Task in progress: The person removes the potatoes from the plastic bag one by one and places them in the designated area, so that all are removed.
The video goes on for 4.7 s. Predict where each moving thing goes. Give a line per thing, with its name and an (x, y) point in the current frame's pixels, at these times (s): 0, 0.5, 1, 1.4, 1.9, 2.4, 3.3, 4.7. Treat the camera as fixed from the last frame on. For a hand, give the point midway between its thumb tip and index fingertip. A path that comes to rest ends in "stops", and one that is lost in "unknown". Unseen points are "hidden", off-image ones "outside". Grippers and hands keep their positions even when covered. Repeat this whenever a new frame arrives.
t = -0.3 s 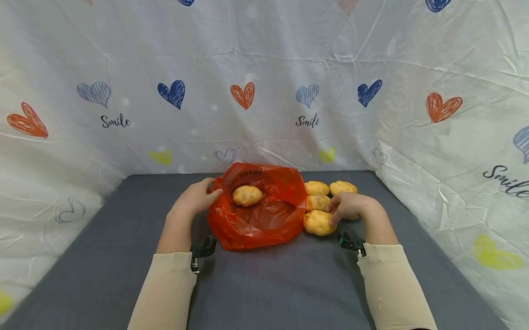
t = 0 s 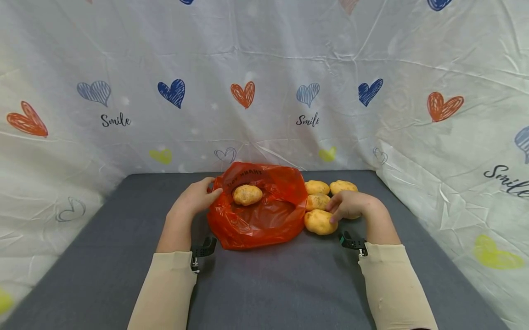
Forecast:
yellow potato: (247, 194) (247, 194) (247, 194) (247, 194) (247, 199) (246, 198) (248, 205) (326, 202)
right hand: (327, 216) (324, 204) (300, 181) (256, 192) (250, 201) (249, 198) (252, 202) (331, 199)

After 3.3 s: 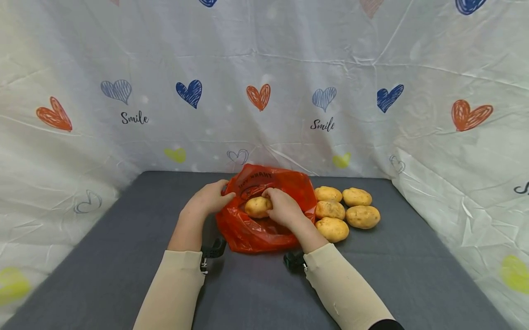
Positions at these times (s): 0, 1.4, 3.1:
yellow potato: (259, 207) (339, 209) (374, 233)
right hand: (263, 205) (344, 206) unknown

